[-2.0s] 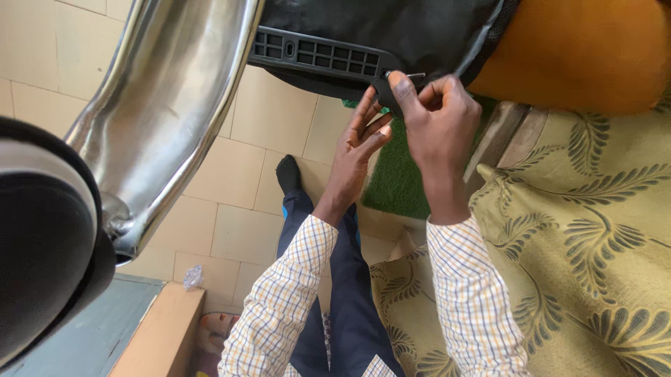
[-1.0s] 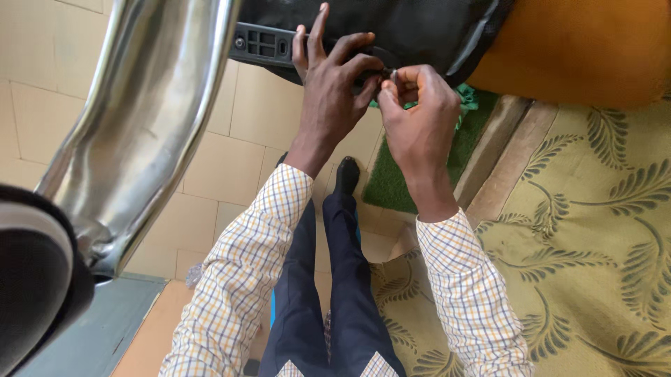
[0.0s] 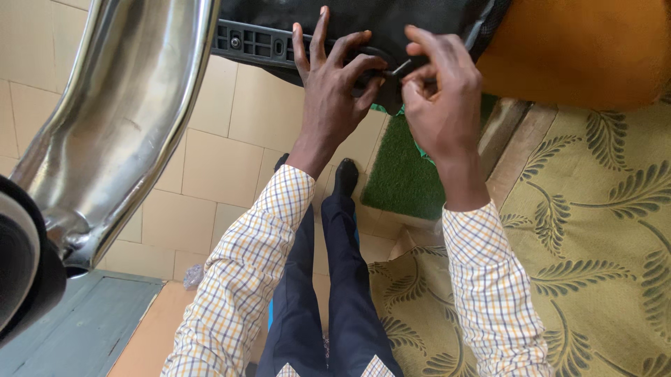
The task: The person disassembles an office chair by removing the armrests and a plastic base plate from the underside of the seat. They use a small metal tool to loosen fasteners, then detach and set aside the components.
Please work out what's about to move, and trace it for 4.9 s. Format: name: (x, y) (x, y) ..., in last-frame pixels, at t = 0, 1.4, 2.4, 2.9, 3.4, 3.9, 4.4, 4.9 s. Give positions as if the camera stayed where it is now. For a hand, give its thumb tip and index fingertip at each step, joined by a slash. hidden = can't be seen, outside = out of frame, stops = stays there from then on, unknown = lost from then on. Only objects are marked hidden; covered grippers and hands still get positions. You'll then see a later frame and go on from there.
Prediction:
small metal hex key: (401, 67) (391, 68) (380, 79) (397, 73) (382, 65) (397, 73) (390, 81) (392, 73)
right hand: (419, 83)/(413, 39) (398, 86)/(420, 51) (382, 86)/(406, 56) (405, 75)/(397, 52) (386, 81)/(377, 64) (382, 85)/(401, 51) (391, 76)/(374, 57) (400, 80)/(399, 63)

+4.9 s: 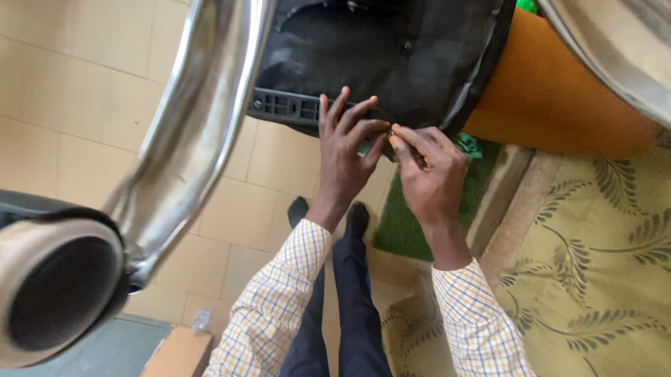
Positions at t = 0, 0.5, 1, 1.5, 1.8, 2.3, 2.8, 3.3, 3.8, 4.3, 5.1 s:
small metal hex key: (391, 132) (385, 134) (395, 137) (398, 131) (401, 127) (386, 129) (399, 133) (401, 166) (398, 161) (399, 161) hidden
left hand: (386, 133)/(387, 123) (387, 138)/(390, 126) (385, 135)/(385, 132) (384, 131)/(387, 126) (384, 139)/(384, 119) (381, 133)/(383, 122) (388, 131)/(372, 127) (392, 133)/(375, 128) (388, 132)/(381, 122) (384, 132)/(380, 124) (379, 136)/(389, 112)
right hand: (398, 138)/(397, 124) (385, 142)/(392, 121) (399, 140)/(412, 132) (402, 142)/(400, 109) (396, 130)/(394, 105) (404, 139)/(383, 112) (420, 139)/(411, 121) (388, 167)/(405, 148) (379, 155)/(394, 145) stops

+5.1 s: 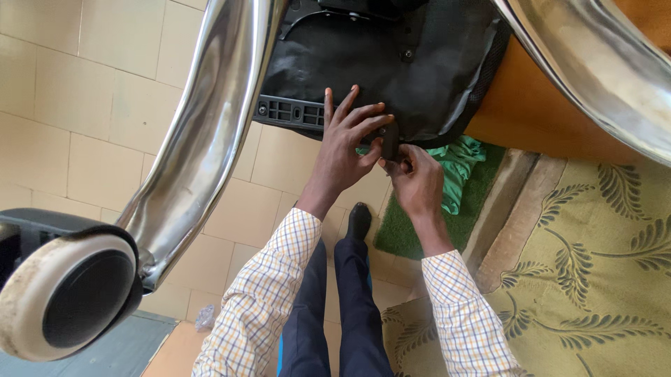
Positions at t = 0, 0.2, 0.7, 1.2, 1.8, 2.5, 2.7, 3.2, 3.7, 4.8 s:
left hand: (380, 142)/(390, 120) (381, 140)/(386, 128) (384, 139)/(389, 123) (384, 139)/(385, 127) (393, 136)/(381, 131) (387, 138)/(382, 121) (380, 137)/(386, 126) (384, 136)/(380, 125) (382, 136)/(383, 122) (387, 135)/(372, 129)
right hand: (380, 159)/(395, 153) (378, 159)/(397, 153) (381, 159)/(396, 152) (380, 160)/(394, 155) (380, 160)/(397, 152) (376, 158)/(412, 100) (378, 156)/(396, 107) stops

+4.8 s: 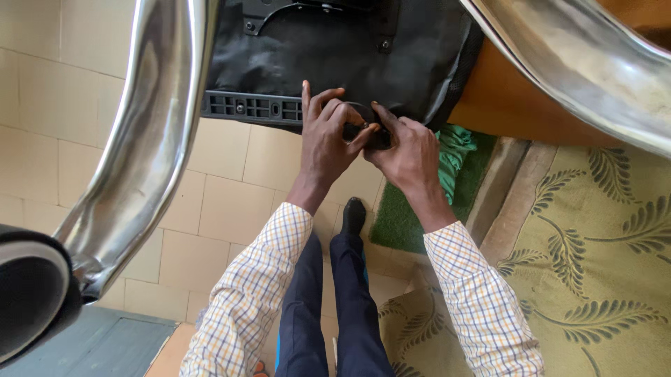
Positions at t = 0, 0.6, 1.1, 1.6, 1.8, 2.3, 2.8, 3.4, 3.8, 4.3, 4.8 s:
small metal hex key: hidden hidden hidden hidden hidden (286, 156) (257, 114) (257, 113) (257, 113) (252, 111) hidden
chrome chair base with caster wheels: (159, 105) (159, 105) (159, 105) (178, 57) outside outside outside (425, 157) stops
left hand: (373, 128)/(356, 123) (369, 131)/(361, 113) (276, 155)/(246, 126) (214, 231)/(136, 198) (162, 260)/(3, 225) outside outside (203, 136)/(193, 105) (216, 124)/(207, 80) (216, 128)/(208, 88) (217, 132)/(210, 90)
right hand: (369, 147)/(378, 103) (368, 149)/(377, 102) (380, 155)/(388, 106) (364, 179)/(361, 158) (326, 192)/(321, 172) (274, 168)/(264, 145) (247, 120)/(244, 97) (245, 102)/(248, 81) (240, 103)/(243, 84) (229, 98)/(228, 79) (195, 118)/(191, 97)

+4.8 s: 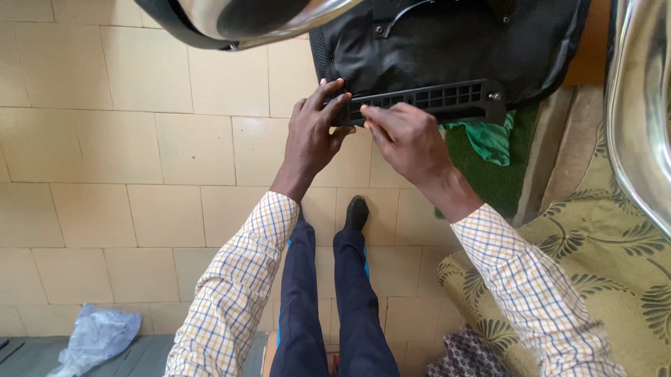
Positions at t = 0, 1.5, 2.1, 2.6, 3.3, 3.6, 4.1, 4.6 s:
black office chair: (446, 29) (446, 29) (443, 36) (443, 24) outside outside outside outside
left hand: (354, 136)/(349, 98) (352, 130)/(355, 94) (352, 122)/(315, 57) (347, 125)/(322, 57) (349, 92)/(324, 4) (356, 86)/(329, 3) (338, 87)/outside (353, 81)/outside
right hand: (367, 125)/(364, 106) (374, 137)/(394, 91) (401, 129)/(418, 79) (522, 95)/(535, 89) (546, 45)/(543, 50) (534, 48)/(537, 57) (515, 71)/(521, 87) (491, 103)/(497, 106)

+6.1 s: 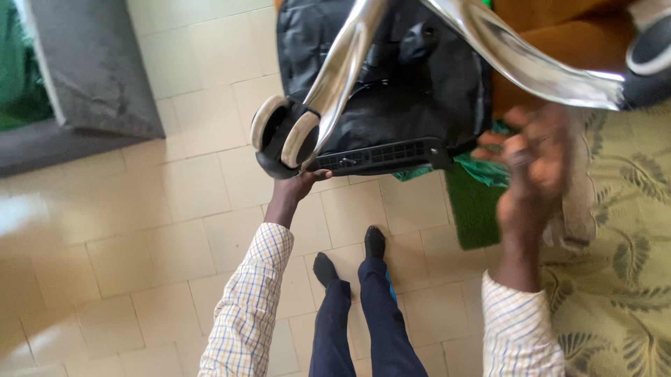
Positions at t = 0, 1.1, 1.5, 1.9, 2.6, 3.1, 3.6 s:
black office chair: (388, 84) (391, 101) (391, 93) (392, 89) (389, 99) stops
left hand: (330, 174)/(315, 153) (344, 181)/(326, 161) (316, 127)/(301, 121) (322, 137)/(304, 123) (349, 179)/(341, 159) (353, 182)/(345, 163) (352, 183)/(348, 158)
right hand: (516, 149)/(554, 109) (351, 168)/(352, 165) (347, 163)/(345, 155) (351, 164)/(349, 156) (357, 168)/(346, 161) (357, 169)/(365, 154) (371, 183)/(364, 156)

